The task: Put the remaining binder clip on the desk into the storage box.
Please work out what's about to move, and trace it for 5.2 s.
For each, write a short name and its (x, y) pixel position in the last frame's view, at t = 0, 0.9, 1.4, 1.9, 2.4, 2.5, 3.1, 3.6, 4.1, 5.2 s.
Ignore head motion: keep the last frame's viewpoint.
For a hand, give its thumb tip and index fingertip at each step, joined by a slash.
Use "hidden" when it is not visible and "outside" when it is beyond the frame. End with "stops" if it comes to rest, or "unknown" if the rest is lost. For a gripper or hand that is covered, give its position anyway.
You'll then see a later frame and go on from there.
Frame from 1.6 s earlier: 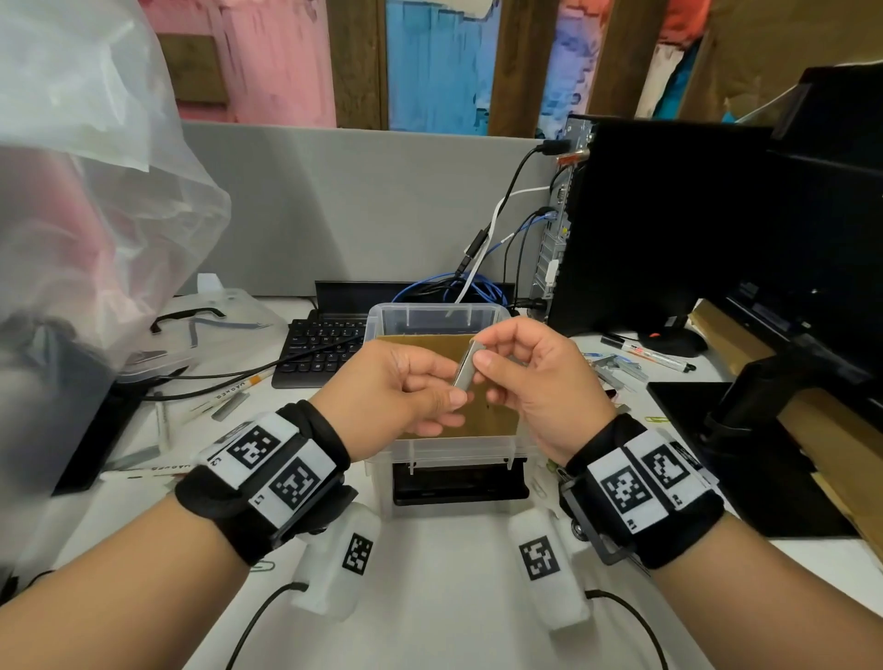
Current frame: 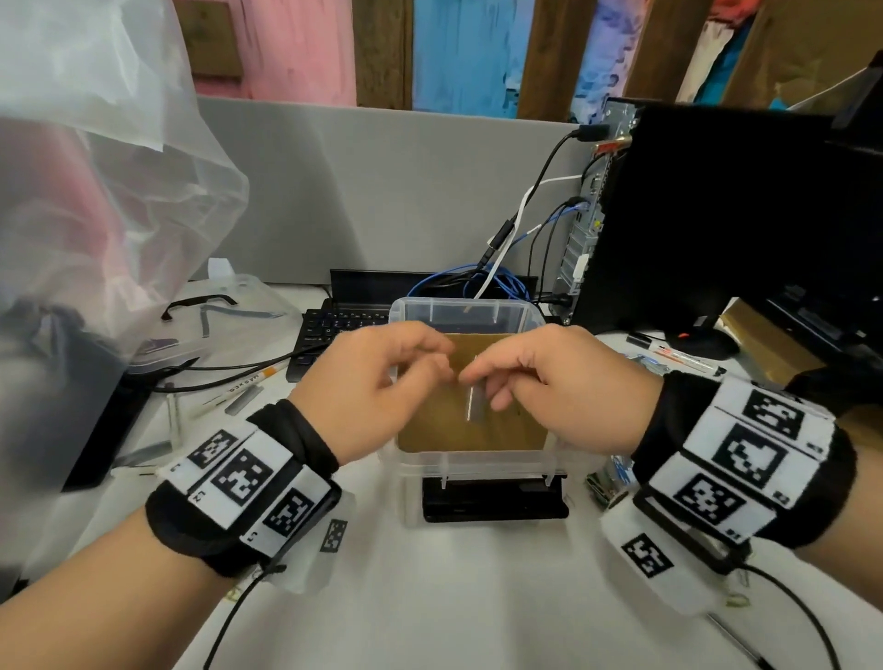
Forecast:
silver staple strip: (475, 402) (440, 488) hidden hidden hidden hidden hidden hidden hidden hidden
left hand: (446, 353)/(466, 347) (404, 367)/(426, 334) (405, 367)/(426, 338) (405, 369)/(427, 338) (462, 371)/(473, 341) (477, 383)/(483, 351) (461, 390)/(472, 357) (461, 390)/(472, 357) (460, 391)/(470, 360) (507, 391)/(501, 367)
right hand: (517, 374)/(449, 379) (445, 471)/(440, 484) unknown

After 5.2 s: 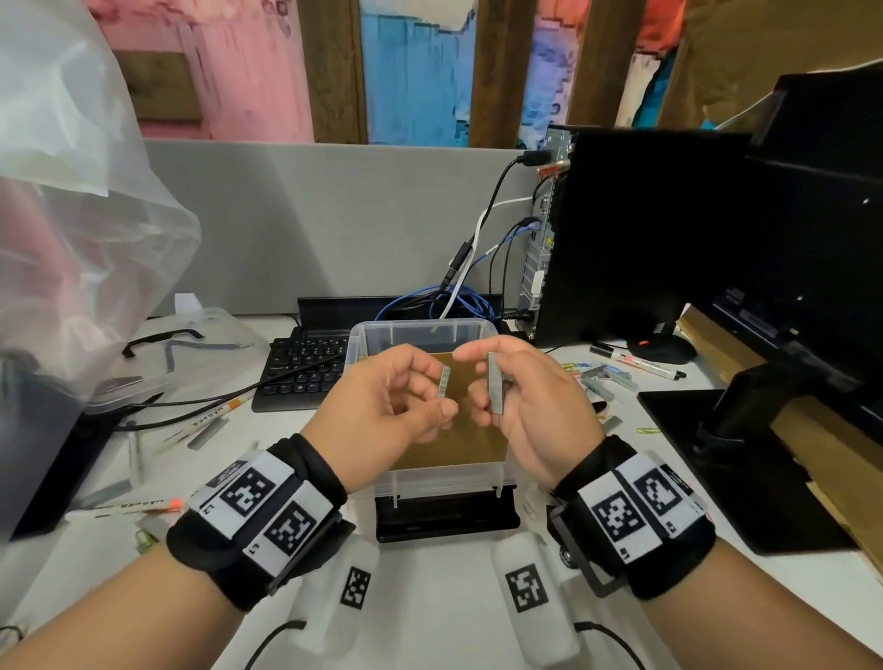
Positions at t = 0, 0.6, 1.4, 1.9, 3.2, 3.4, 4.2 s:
silver staple strip: (443, 383) (445, 385) (452, 387) (445, 389) (443, 407) (443, 407) (430, 419)
silver staple strip: (494, 384) (478, 386) (463, 384) (449, 386) (446, 407) (446, 407) (431, 419)
left hand: (453, 407)/(446, 383) (458, 408)/(445, 387) (466, 412)/(449, 398) (466, 415)/(446, 397) (447, 403)/(434, 375) (446, 402)/(432, 374) (435, 397)/(425, 353)
right hand: (496, 358)/(457, 358) (472, 367)/(453, 346) (458, 377)/(458, 357) (449, 382)/(441, 365) (448, 383)/(436, 372) (447, 384)/(435, 373) (470, 404)/(408, 402)

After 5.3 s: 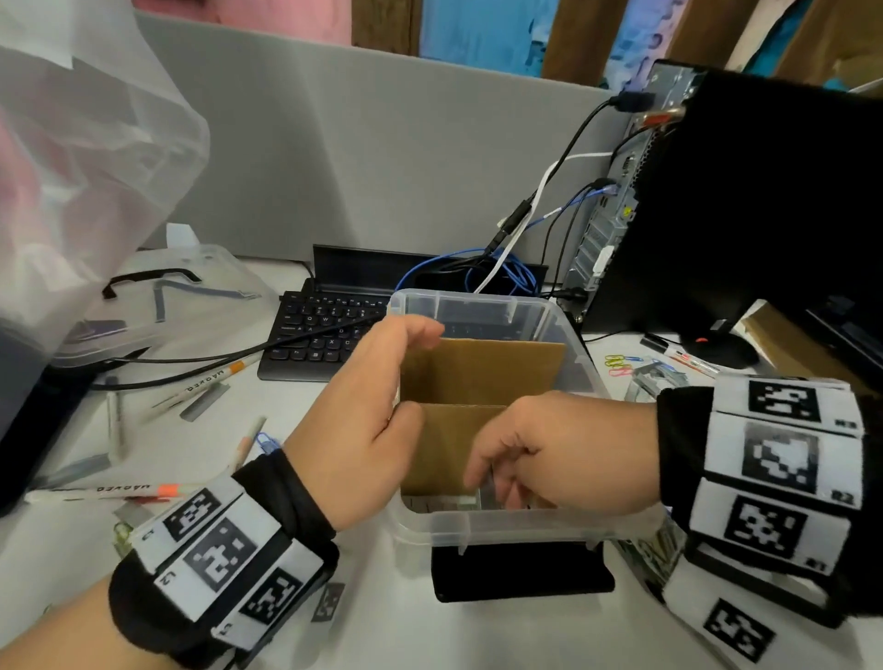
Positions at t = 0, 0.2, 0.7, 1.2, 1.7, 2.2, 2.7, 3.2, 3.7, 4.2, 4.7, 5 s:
silver staple strip: (487, 493) (481, 503) (446, 522) hidden hidden hidden hidden hidden hidden hidden hidden hidden
silver staple strip: (487, 493) (481, 503) (446, 522) hidden hidden hidden hidden hidden hidden hidden hidden hidden
silver staple strip: hidden hidden hidden hidden hidden hidden hidden (683, 489) (684, 475) (684, 462) (684, 449) (701, 398)
left hand: (404, 404)/(447, 330) (401, 407)/(443, 336) (402, 408)/(443, 340) (403, 410)/(443, 342) (409, 412)/(449, 350) (548, 470)/(539, 480) (524, 460)/(510, 482) (530, 459)/(515, 484) (531, 462)/(517, 483) (534, 465)/(518, 482) (531, 459)/(518, 478) (536, 456)/(520, 473)
right hand: (509, 468)/(453, 487) (500, 481)/(448, 496) (463, 509)/(427, 517) (459, 518)/(445, 518) (505, 483)/(479, 500) (671, 435)/(689, 444) (663, 508)/(664, 503) (682, 461)/(686, 468) (680, 442)/(689, 455) (673, 484)/(682, 482) (720, 457)/(718, 465) (718, 386)/(719, 398)

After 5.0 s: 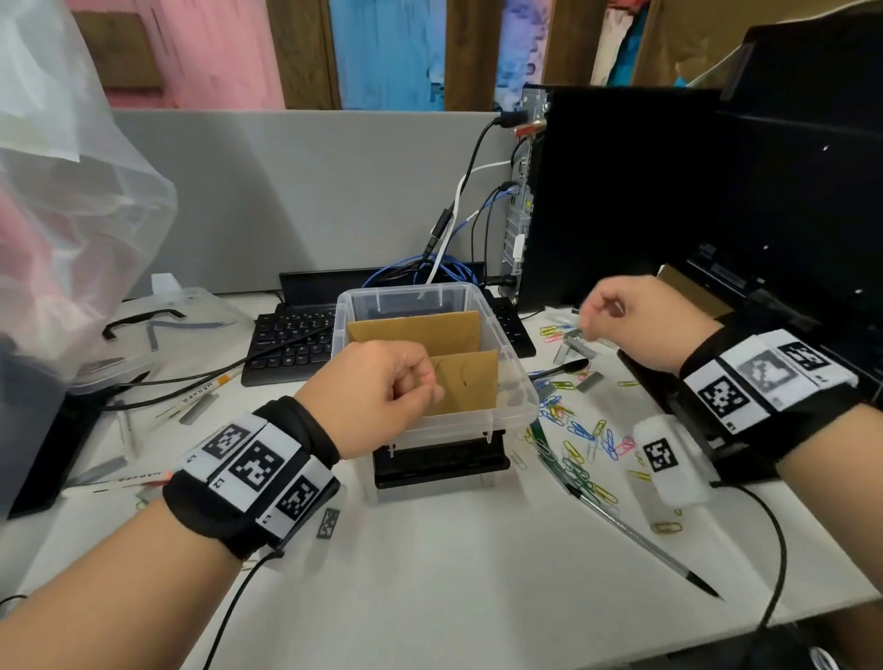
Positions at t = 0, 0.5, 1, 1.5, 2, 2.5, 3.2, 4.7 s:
silver staple strip: (574, 332) (407, 318) (400, 332) (402, 335) (407, 341) (413, 341) (419, 341) (432, 356)
silver staple strip: hidden hidden (471, 328) (478, 331) (480, 337) (477, 336) (450, 338) (434, 356)
left hand: (440, 383)/(430, 396) (418, 321)/(414, 341) (414, 331)/(412, 331) (412, 335)/(401, 319) (417, 343)/(411, 327) (422, 342)/(407, 315) (428, 348)/(433, 301) (428, 352)/(431, 338)
right hand: (584, 320)/(586, 329) (420, 342)/(424, 345) (458, 340)/(424, 331) (460, 341)/(426, 298) (457, 324)/(462, 270) (466, 315)/(440, 281) (455, 325)/(436, 304) (441, 338)/(432, 325)

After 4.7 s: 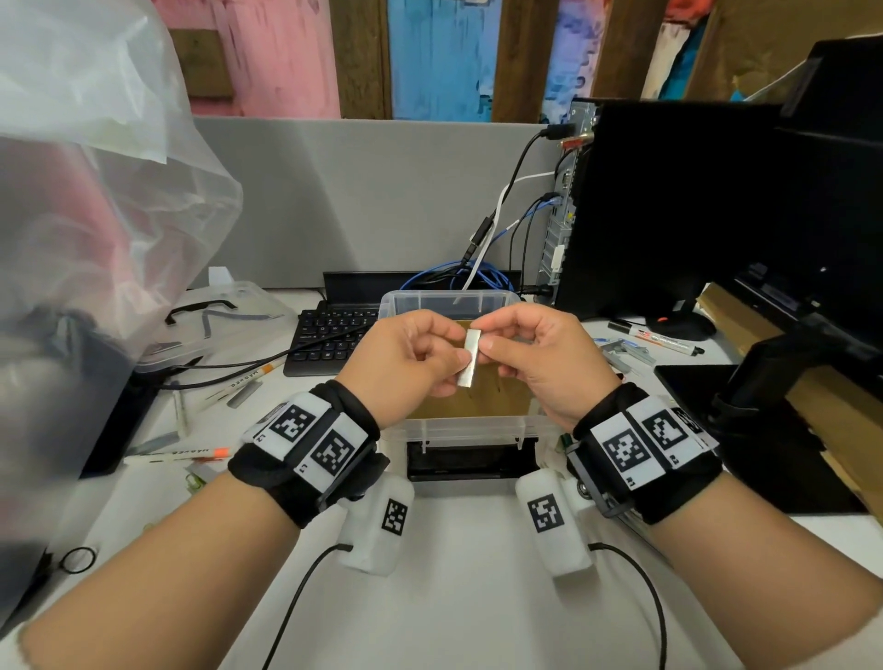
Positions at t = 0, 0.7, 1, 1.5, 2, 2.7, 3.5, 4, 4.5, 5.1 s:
silver staple strip: (468, 358) (464, 353) (463, 357) (460, 364) (460, 435) (432, 455) hidden hidden hidden hidden
silver staple strip: (470, 358) (464, 353) (463, 357) (460, 364) (460, 435) (432, 455) hidden hidden hidden hidden
left hand: (465, 353)/(468, 340) (463, 358)/(452, 323) (464, 355)/(453, 324) (462, 357)/(449, 299) (399, 363)/(432, 318) (386, 366)/(423, 321) (417, 365)/(446, 329) (470, 395)/(468, 402) stops
right hand: (478, 340)/(470, 328) (441, 396)/(452, 329) (441, 395)/(446, 337) (478, 350)/(436, 355) (468, 419)/(438, 435) (447, 443)/(430, 453) (514, 356)/(509, 353) (631, 402)/(614, 392) (620, 401)/(627, 393) (671, 451)/(684, 437)

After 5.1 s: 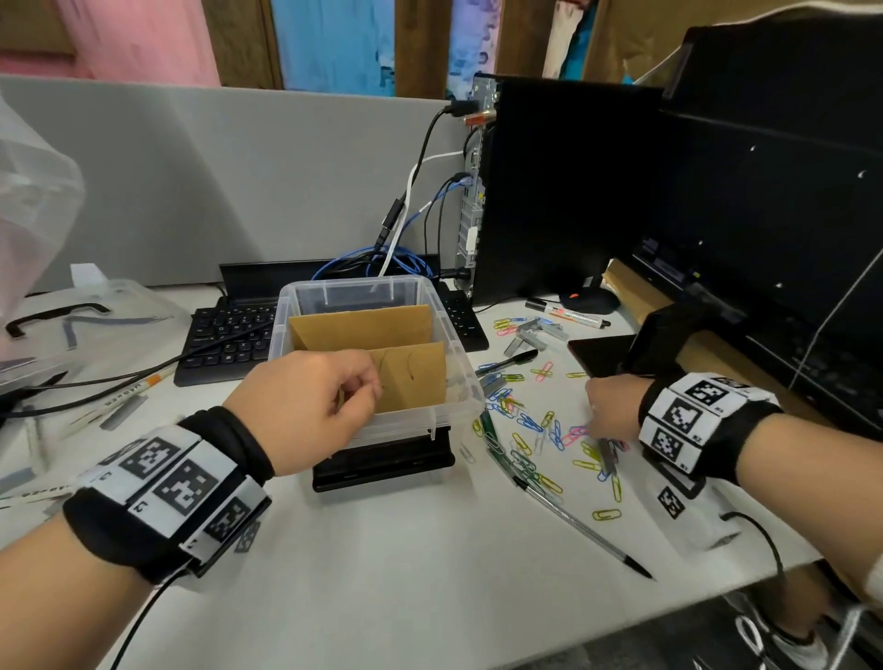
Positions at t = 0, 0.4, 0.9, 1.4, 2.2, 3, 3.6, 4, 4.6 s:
silver staple strip: (607, 457) (567, 404) (496, 310) (380, 340) (370, 343) (367, 359) (377, 367) (368, 344) (363, 338)
silver staple strip: hidden hidden (526, 291) (410, 321) (410, 326) (395, 316) (380, 330) (368, 344) (362, 338)
left hand: (372, 388)/(377, 400) (373, 382)/(379, 398) (380, 383)/(377, 390) (380, 354)/(376, 334) (371, 338)/(364, 348) (370, 351)/(362, 362) (385, 356)/(376, 352) (372, 340)/(364, 343) (371, 336)/(351, 300)
right hand: (581, 422)/(593, 408) (594, 451)/(594, 424) (484, 308)/(482, 296) (371, 340)/(374, 318) (375, 343)/(380, 337) (394, 305)/(392, 288) (384, 330)/(376, 312) (369, 367)/(347, 315) (384, 335)/(335, 326)

